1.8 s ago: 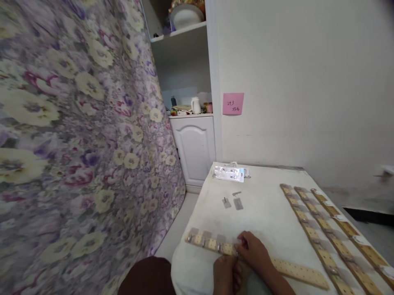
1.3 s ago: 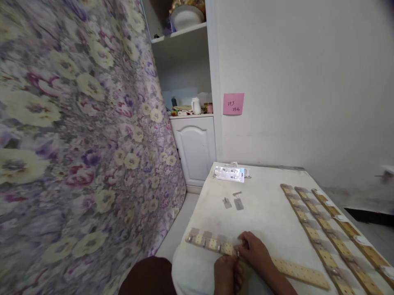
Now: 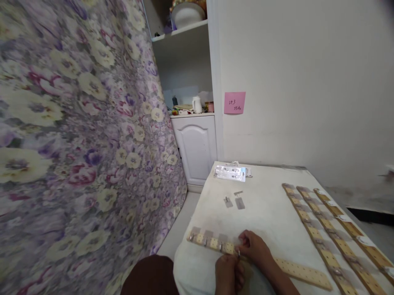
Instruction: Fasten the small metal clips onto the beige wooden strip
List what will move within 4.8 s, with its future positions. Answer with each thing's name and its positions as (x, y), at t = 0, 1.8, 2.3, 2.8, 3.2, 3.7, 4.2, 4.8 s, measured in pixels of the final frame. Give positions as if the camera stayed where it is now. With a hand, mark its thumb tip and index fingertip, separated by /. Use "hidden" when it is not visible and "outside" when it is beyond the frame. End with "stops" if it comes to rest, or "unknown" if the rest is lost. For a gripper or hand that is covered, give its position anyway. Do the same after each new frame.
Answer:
clear adhesive metal hook: (239, 202) (237, 201) (251, 214) (263, 248) (265, 263) (267, 267) (268, 269) (272, 271)
right hand: (241, 249)/(241, 243) (240, 205)/(243, 208) (258, 221)/(260, 223) (273, 257)/(270, 262) (273, 265)/(267, 267) (275, 258)/(270, 257) (270, 276)/(262, 252) (267, 270)/(260, 253)

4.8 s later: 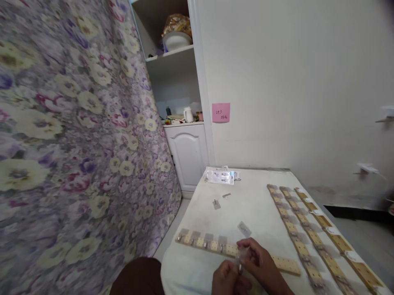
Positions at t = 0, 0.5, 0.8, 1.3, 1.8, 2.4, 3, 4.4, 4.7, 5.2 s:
left hand: (239, 262)/(239, 274) (240, 267)/(243, 281) (241, 258)/(242, 273) (239, 255)/(243, 266) (239, 251)/(244, 263) (239, 255)/(245, 264) stops
right hand: (242, 260)/(238, 247) (245, 253)/(244, 256) (246, 248)/(242, 248) (245, 245)/(239, 242) (245, 248)/(240, 242) (246, 250)/(240, 246) stops

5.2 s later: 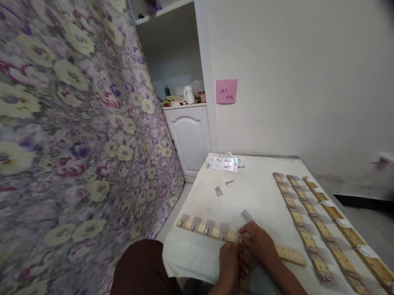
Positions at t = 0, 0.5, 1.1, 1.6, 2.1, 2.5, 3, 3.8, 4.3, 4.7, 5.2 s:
clear adhesive metal hook: (246, 216) (246, 216) (246, 216) (246, 216) (247, 215) (243, 217) (250, 220) (244, 229) (254, 248) (256, 239) (257, 243)
left hand: (238, 242)/(243, 250) (239, 243)/(243, 251) (239, 242)/(243, 250) (237, 244)/(242, 251) (239, 245)/(241, 251) (239, 244)/(241, 251) (248, 252)/(246, 259) (234, 230)/(237, 237) (247, 236)/(247, 244) (248, 242)/(249, 250) (258, 246)/(258, 263)
right hand: (245, 237)/(242, 236) (245, 237)/(241, 235) (245, 236)/(241, 233) (247, 234)/(243, 228) (253, 218)/(252, 215) (249, 219)/(250, 219) (255, 224)/(257, 225) (259, 241)/(256, 240) (254, 240)/(257, 241) (257, 231)/(262, 235) (258, 235)/(260, 238)

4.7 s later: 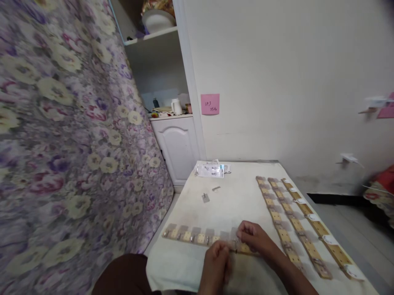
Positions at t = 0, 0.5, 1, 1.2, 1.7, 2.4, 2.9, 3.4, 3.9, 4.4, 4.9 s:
left hand: (228, 245)/(230, 252) (238, 248)/(239, 265) (239, 251)/(242, 256) (240, 251)/(243, 256) (241, 250)/(243, 256) (241, 250)/(243, 255) (241, 251)/(244, 255) (241, 253)/(244, 255) (241, 251)/(244, 256) (240, 255)/(244, 260) (223, 224)/(226, 233)
right hand: (237, 233)/(241, 237) (240, 238)/(242, 241) (245, 235)/(245, 239) (245, 236)/(245, 239) (253, 225)/(248, 226) (249, 232)/(247, 230) (246, 244)/(240, 238) (245, 245)/(240, 239) (244, 245)/(241, 239) (244, 244)/(239, 239) (257, 215)/(255, 217)

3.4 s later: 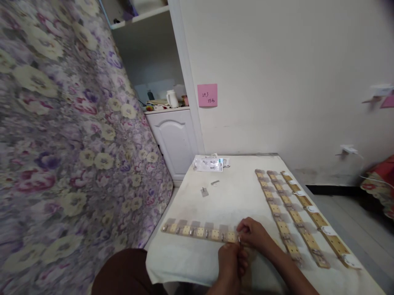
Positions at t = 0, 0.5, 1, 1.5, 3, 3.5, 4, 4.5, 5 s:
clear adhesive metal hook: (204, 192) (204, 192) (204, 192) (204, 192) (208, 189) (236, 218) (249, 231) (257, 245) (259, 243)
left hand: (240, 245)/(243, 248) (240, 244)/(243, 248) (239, 248)/(243, 252) (221, 218)/(224, 227) (207, 188)/(209, 189) (231, 215)/(235, 215) (241, 231)/(242, 238) (256, 249)/(251, 256) (262, 249)/(256, 256)
right hand: (244, 237)/(239, 232) (243, 237)/(240, 232) (243, 237)/(238, 231) (256, 209)/(254, 210) (250, 210)/(248, 212) (240, 221)/(238, 220) (255, 223)/(257, 228) (258, 234)/(257, 236) (260, 235)/(254, 234)

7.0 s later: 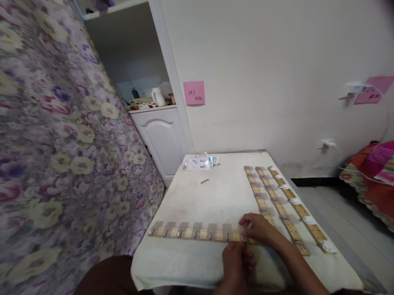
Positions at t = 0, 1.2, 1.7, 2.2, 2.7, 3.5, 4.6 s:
clear adhesive metal hook: (204, 181) (204, 181) (204, 181) (204, 181) (203, 177) (223, 193) (239, 226)
left hand: (246, 243)/(245, 248) (246, 250)/(248, 254) (242, 257)/(243, 264) (196, 186)/(199, 184) (200, 178)/(202, 181) (220, 194)/(220, 197) (232, 226)/(234, 229)
right hand: (249, 233)/(241, 226) (249, 235)/(245, 227) (250, 220)/(247, 214) (252, 206)/(250, 205) (247, 207)/(246, 207) (238, 208)/(236, 207) (239, 223)/(239, 226)

